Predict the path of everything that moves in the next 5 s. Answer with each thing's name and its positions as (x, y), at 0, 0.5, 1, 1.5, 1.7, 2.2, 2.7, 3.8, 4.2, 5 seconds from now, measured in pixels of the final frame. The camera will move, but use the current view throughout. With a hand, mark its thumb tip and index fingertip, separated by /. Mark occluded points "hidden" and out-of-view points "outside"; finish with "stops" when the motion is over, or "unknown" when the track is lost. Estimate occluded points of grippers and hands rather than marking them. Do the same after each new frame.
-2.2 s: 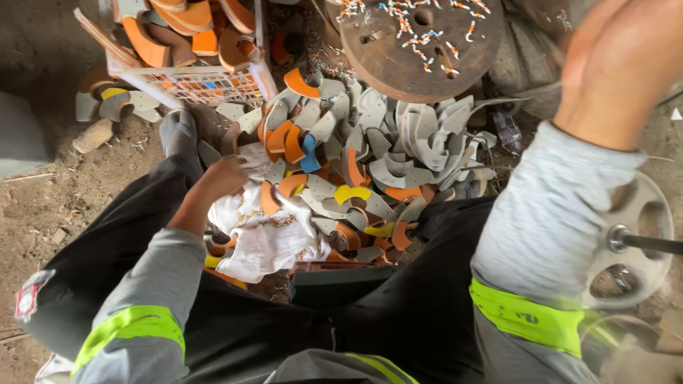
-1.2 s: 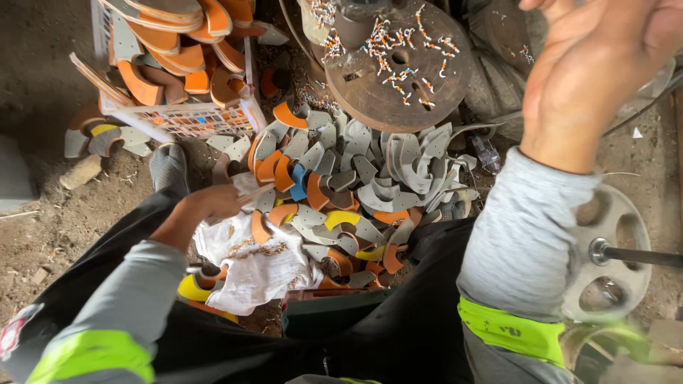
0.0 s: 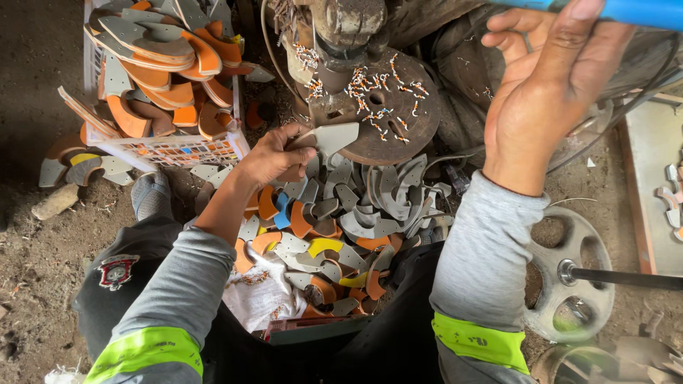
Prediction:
blue drill press lever handle: (619, 9) (617, 9) (618, 8) outside outside outside (572, 12) (571, 25) (567, 23) (569, 20)
curved grey and brown piece: (318, 143) (311, 167) (309, 171) (313, 134) (305, 127) stops
left hand: (316, 156)/(317, 144) (307, 142)/(301, 169) (311, 151)/(308, 168) (310, 130)/(315, 137) (303, 123)/(306, 136) stops
right hand: (581, 19)/outside (581, 30)/outside (583, 27)/outside (597, 5)/outside outside (604, 12)/outside (596, 26)/(597, 6) (600, 35)/(593, 20) (601, 37)/(597, 22) (599, 40)/(601, 20)

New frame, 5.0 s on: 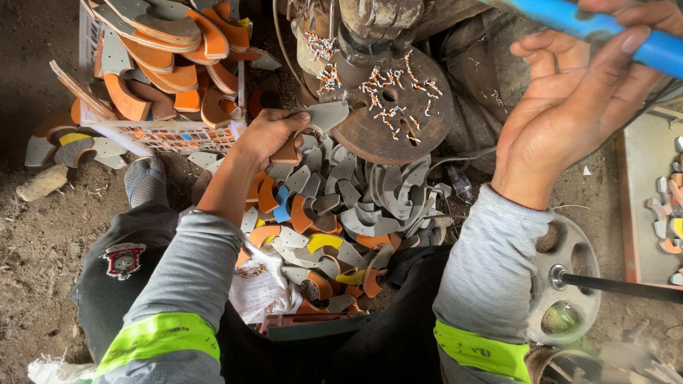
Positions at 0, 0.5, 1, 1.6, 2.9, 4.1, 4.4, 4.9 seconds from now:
blue drill press lever handle: (598, 28) (601, 30) (533, 108) (450, 104) (614, 54) (636, 47) (576, 94) (568, 119)
curved grey and brown piece: (311, 121) (310, 121) (311, 124) (311, 124) (326, 109) (328, 104) (316, 227) (314, 186)
left hand: (309, 117)/(310, 124) (309, 117)/(311, 125) (310, 119)/(309, 132) (311, 119)/(306, 134) (326, 106)/(328, 114) (326, 110)/(329, 116) (314, 217)/(308, 221) (224, 201)/(220, 196)
right hand: (628, 50)/(630, 29) (627, 55)/(631, 32) (564, 115)/(554, 91) (457, 137)/(462, 118) (583, 35)/(576, 30) (587, 48)/(585, 27) (548, 69)/(545, 58) (556, 75)/(550, 61)

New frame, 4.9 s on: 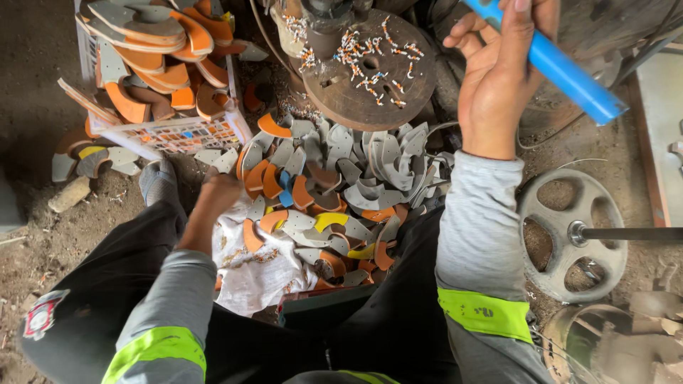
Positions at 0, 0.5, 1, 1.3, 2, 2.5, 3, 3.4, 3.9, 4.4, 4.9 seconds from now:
blue drill press lever handle: (544, 55) (565, 53) (569, 50) (539, 38) (550, 39) (526, 20) outside outside outside stops
curved grey and brown piece: (310, 170) (303, 128) (303, 128) (303, 128) (303, 128) hidden hidden hidden hidden hidden hidden
curved grey and orange piece: hidden hidden hidden (219, 219) (342, 194) (314, 124) (299, 111) (291, 102) stops
left hand: (229, 196)/(225, 192) (215, 287)/(203, 282) (236, 277)/(234, 269) (219, 239)/(209, 228) (324, 207)/(325, 200) (303, 135)/(307, 140) (297, 105)/(298, 119) (289, 99)/(290, 109) stops
right hand: (524, 9)/outside (536, 25)/(519, 17) (547, 2)/(526, 4) outside/(508, 9) (536, 4)/(510, 13) outside/(501, 6) outside outside outside outside outside

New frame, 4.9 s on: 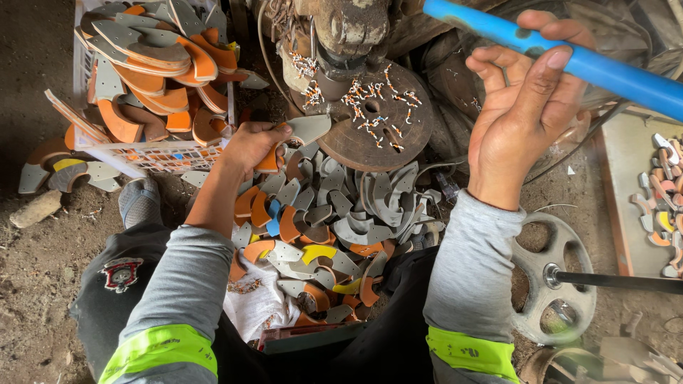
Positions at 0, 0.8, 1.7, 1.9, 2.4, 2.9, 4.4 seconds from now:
blue drill press lever handle: (560, 55) (557, 56) (434, 114) (426, 111) (571, 44) (569, 56) (563, 49)
curved grey and orange piece: (293, 133) (294, 132) (294, 134) (295, 134) (303, 128) (310, 129) (309, 127)
left hand: (291, 130)/(291, 138) (292, 129)/(292, 138) (292, 131)/(293, 137) (294, 131)/(291, 137) (299, 126)/(302, 132) (307, 126)/(309, 134) (306, 123)/(308, 131)
right hand: (559, 58)/(545, 41) (559, 61)/(542, 43) (459, 139)/(447, 129) (447, 141)/(439, 123) (559, 35)/(547, 26) (565, 55)/(545, 47) (544, 56)/(545, 38)

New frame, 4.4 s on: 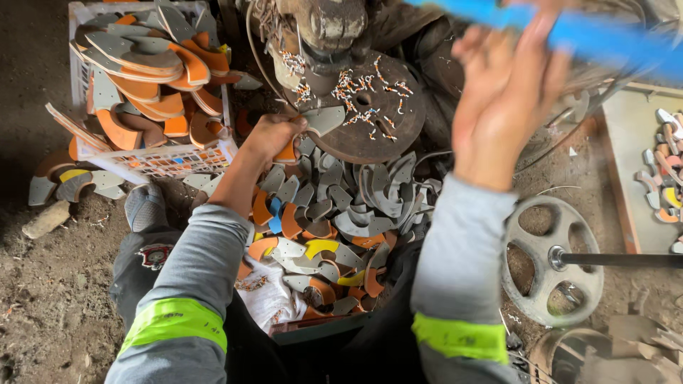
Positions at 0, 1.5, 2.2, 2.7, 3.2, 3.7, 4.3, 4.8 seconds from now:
blue drill press lever handle: (555, 30) (567, 41) (547, 55) (464, 101) (500, 94) (550, 59) hidden hidden
curved grey and orange piece: (307, 125) (303, 115) (304, 113) (305, 114) (305, 114) (294, 184) (315, 198) (315, 198)
left hand: (304, 122)/(307, 129) (302, 113)/(305, 118) (304, 113)/(306, 119) (304, 112)/(306, 120) (302, 110)/(304, 115) (282, 187)/(288, 174) (244, 231)/(246, 225) (209, 314)/(184, 328)
right hand: (536, 38)/(536, 21) (549, 41)/(563, 10) (541, 54)/(529, 39) (489, 109)/(472, 104) (503, 84)/(500, 66) (513, 53)/(510, 36) (520, 59)/(518, 58) unknown

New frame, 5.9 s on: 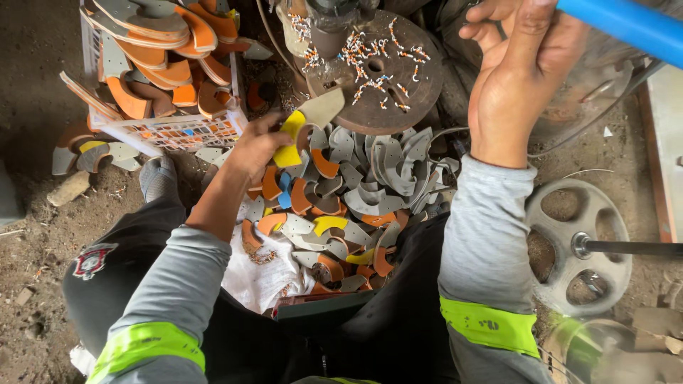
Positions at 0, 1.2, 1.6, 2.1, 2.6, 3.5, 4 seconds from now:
blue drill press lever handle: (624, 21) outside outside outside outside (435, 70) hidden
curved grey and yellow piece: (302, 118) (294, 104) (295, 104) (296, 104) (297, 104) (297, 103) (302, 101)
left hand: (297, 138)/(296, 119) (296, 102)/(294, 115) (296, 102)/(294, 116) (296, 102)/(295, 114) (298, 101)/(294, 114) (299, 105)/(296, 113) (303, 101)/(302, 108)
right hand: (538, 3)/outside outside outside outside outside (457, 101)/(444, 87) outside

